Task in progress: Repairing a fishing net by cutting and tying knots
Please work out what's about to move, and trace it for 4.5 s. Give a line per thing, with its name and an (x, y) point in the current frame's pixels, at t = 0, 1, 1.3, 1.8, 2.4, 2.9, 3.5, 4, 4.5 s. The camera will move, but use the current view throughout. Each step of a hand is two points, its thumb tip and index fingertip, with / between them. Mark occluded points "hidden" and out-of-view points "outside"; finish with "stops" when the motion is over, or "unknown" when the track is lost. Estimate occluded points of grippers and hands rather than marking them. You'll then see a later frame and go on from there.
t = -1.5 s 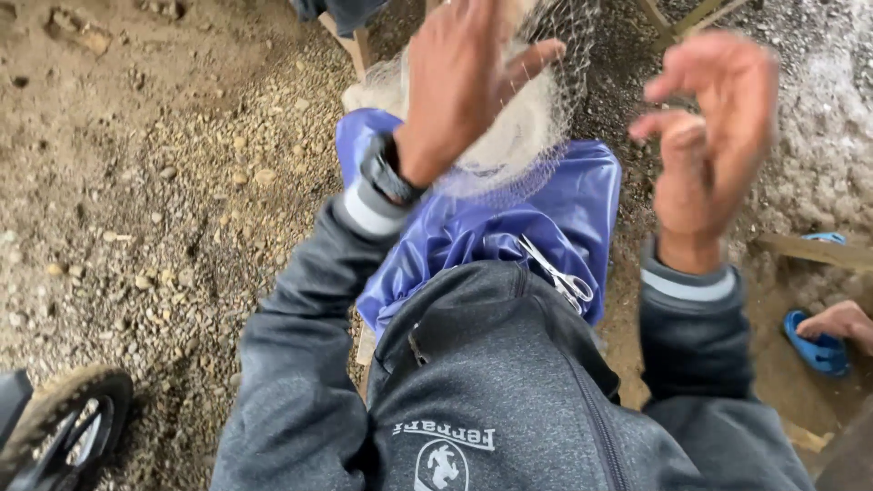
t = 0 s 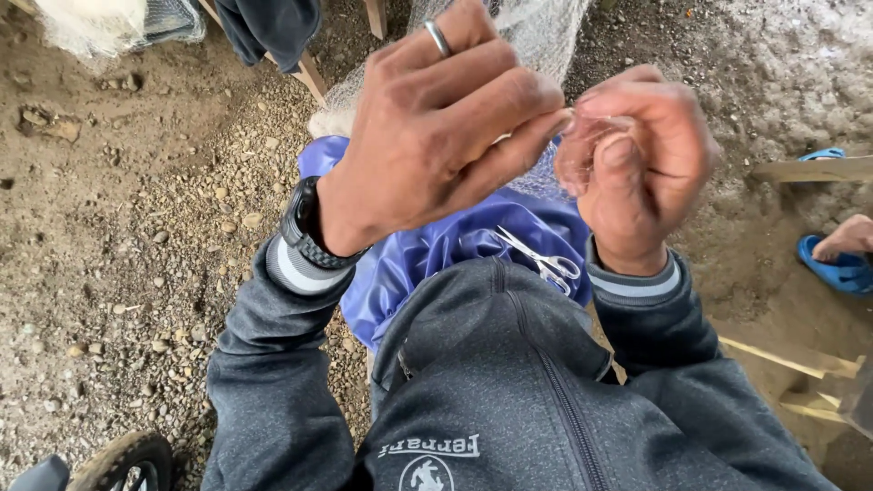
white mesh fishing net: (532, 55) (458, 43) (445, 51) (451, 40) (456, 51) (445, 48) (450, 44) (440, 53) (455, 46)
left hand: (561, 113)/(537, 115) (529, 162)/(530, 158) (512, 174)/(517, 169) (517, 151)/(520, 163) (521, 145)/(522, 161) (528, 169)/(535, 166) (508, 160)/(512, 158) (520, 178)/(525, 182) (507, 148)/(499, 145)
right hand: (615, 142)/(590, 121) (564, 165)/(565, 167) (555, 183)/(553, 181) (578, 151)/(573, 138) (550, 145)/(552, 134) (569, 136)/(565, 135) (538, 157)/(543, 122) (562, 125)/(559, 123) (586, 143)/(571, 134)

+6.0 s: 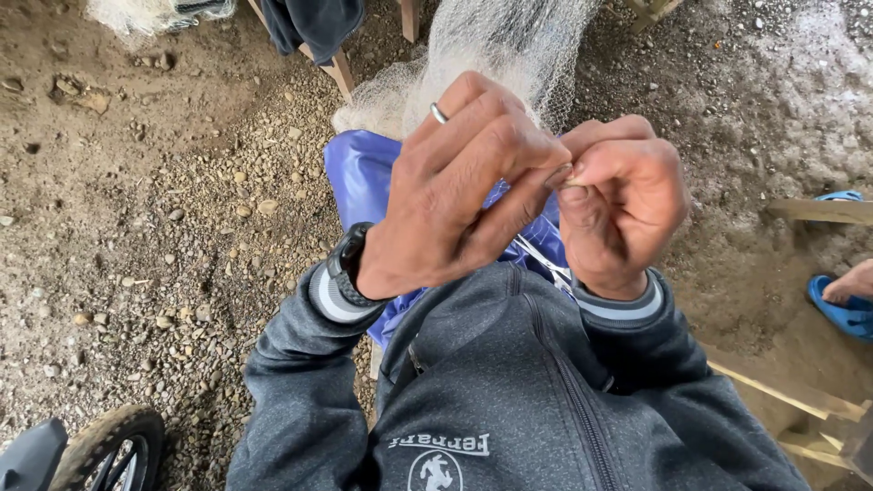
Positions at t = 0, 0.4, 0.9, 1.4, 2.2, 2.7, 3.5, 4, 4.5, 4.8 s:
white mesh fishing net: (502, 57) (493, 65) (499, 49) (506, 50) (500, 58) (497, 60) (492, 66) (503, 54) (527, 78) (508, 37)
left hand: (559, 167)/(551, 166) (551, 180)/(544, 178) (554, 131)/(541, 138) (578, 165)/(574, 142) (550, 172)/(542, 182) (544, 169)/(541, 175) (556, 186)/(554, 188) (543, 131)/(528, 133) (559, 132)/(547, 117) (581, 164)/(591, 116)
right hand: (575, 185)/(585, 175) (584, 181)/(594, 176) (593, 135)/(599, 134) (591, 158)/(596, 151) (570, 189)/(572, 188) (557, 176)/(565, 176) (579, 148)/(583, 146) (626, 173)/(618, 141) (601, 139)/(601, 137) (602, 150)/(599, 146)

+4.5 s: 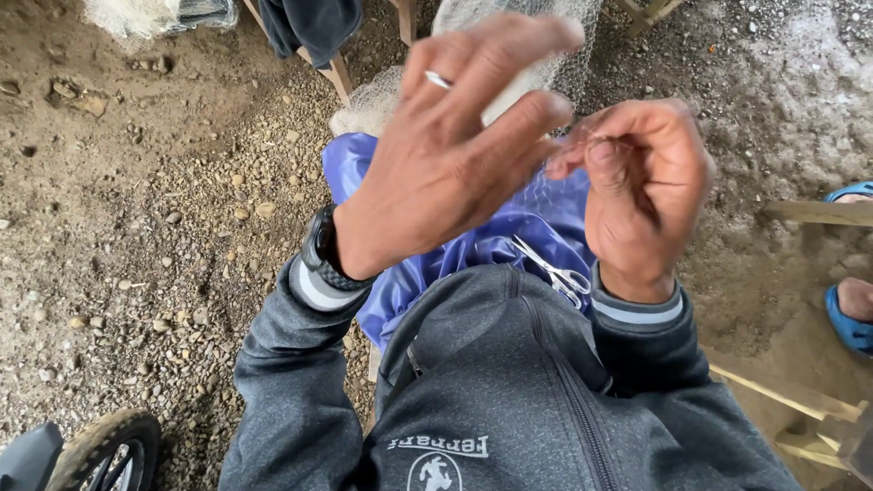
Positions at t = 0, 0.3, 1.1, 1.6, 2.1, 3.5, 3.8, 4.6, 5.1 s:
white mesh fishing net: (525, 79) (507, 39) (506, 59) (497, 66) (489, 72) (483, 90) (443, 107) (414, 106) (442, 79)
left hand: (558, 132)/(546, 118) (580, 164)/(590, 116) (566, 169)/(555, 163) (549, 168)/(551, 157) (546, 183)/(548, 175) (472, 185)/(477, 165) (366, 198)/(375, 191) (337, 137)/(352, 133) (467, 136)/(466, 134)
right hand: (599, 139)/(599, 137) (600, 151)/(597, 147) (584, 167)/(577, 169) (575, 180)/(568, 177) (571, 194)/(567, 190) (531, 157)/(530, 150) (585, 117)/(584, 84) (435, 120)/(443, 111) (484, 122)/(493, 124)

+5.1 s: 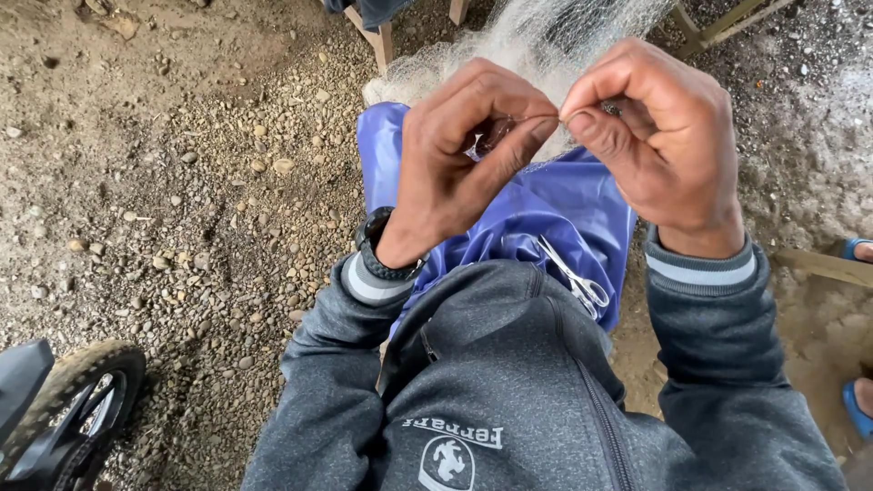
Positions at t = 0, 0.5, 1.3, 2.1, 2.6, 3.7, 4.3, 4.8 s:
white mesh fishing net: (535, 61) (525, 71) (531, 74) (523, 73) (520, 73) (526, 75) (519, 80) (529, 81)
left hand: (553, 126)/(550, 124) (551, 146)/(549, 141) (531, 141)/(528, 126) (531, 148)/(524, 145) (531, 152)/(532, 150) (543, 156)/(541, 149) (542, 167)/(533, 173) (551, 175)/(548, 173)
right hand: (564, 115)/(569, 119) (563, 147)/(567, 152) (596, 118)/(597, 114) (550, 158)/(553, 157) (552, 164)/(545, 165) (561, 150)/(561, 146) (549, 179)/(547, 182) (578, 171)/(573, 140)

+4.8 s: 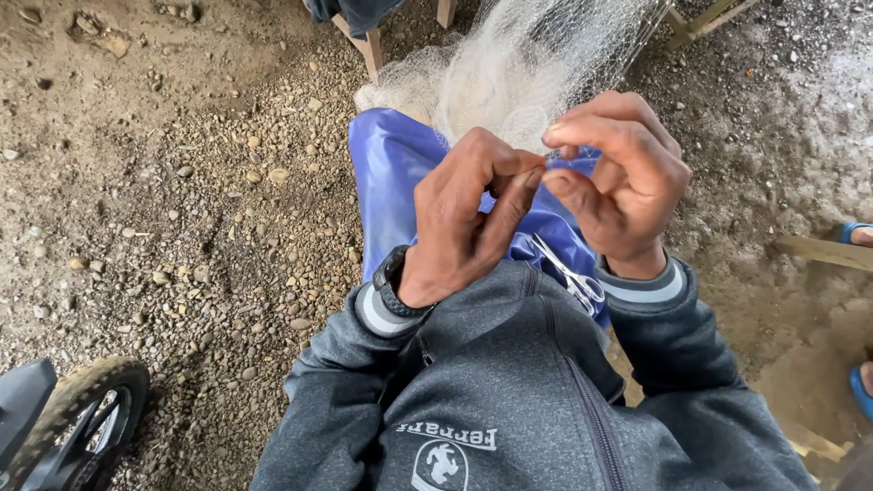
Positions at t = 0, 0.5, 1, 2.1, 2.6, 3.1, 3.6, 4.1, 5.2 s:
white mesh fishing net: (507, 82) (509, 76) (525, 73) (520, 71) (513, 74) (515, 77) (515, 71) (511, 77) (505, 80)
left hand: (533, 174)/(531, 171) (532, 157)/(534, 148) (527, 141)/(529, 125) (532, 142)/(525, 149) (530, 152)/(526, 149) (532, 157)/(529, 155) (528, 162)/(526, 113) (526, 160)/(525, 141) (520, 156)/(523, 155)
right hand: (561, 168)/(555, 138) (672, 123)/(630, 126) unknown

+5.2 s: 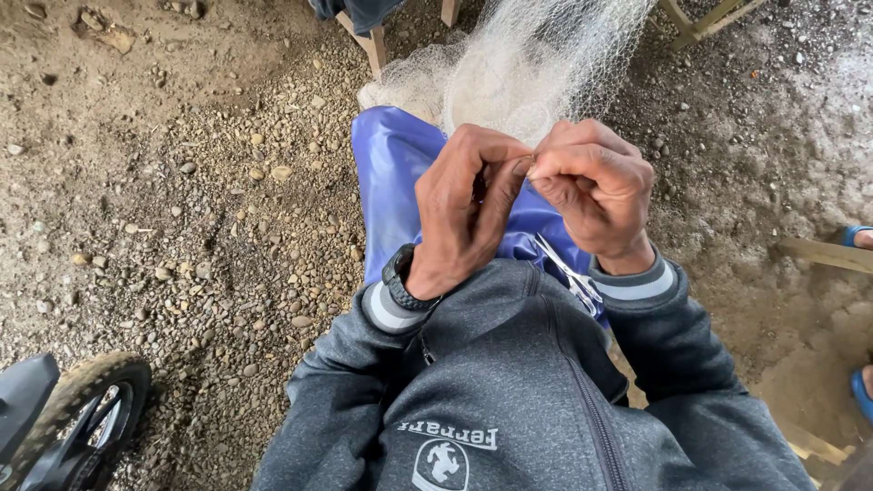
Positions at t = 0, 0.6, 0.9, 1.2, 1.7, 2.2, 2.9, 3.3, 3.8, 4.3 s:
white mesh fishing net: (511, 79) (514, 79) (515, 80) (517, 80) (516, 77) (517, 82) (522, 80) (524, 79) (529, 64) (521, 70)
left hand: (525, 155)/(529, 155) (522, 163)/(524, 160) (529, 167)/(527, 161) (532, 169)/(534, 168) (527, 163)/(528, 163) (533, 169)/(536, 168) (534, 171)/(535, 175) (514, 143)/(513, 148) (521, 119)/(523, 100) (526, 126)/(522, 119)
right hand: (528, 172)/(531, 175) (545, 166)/(542, 137) (548, 157)/(544, 152) (548, 149)/(546, 153) (587, 146)/(572, 130) (540, 161)/(539, 154) (577, 147)/(561, 151) (690, 115)/(660, 107) (531, 113)/(531, 104) (555, 114)/(543, 114)

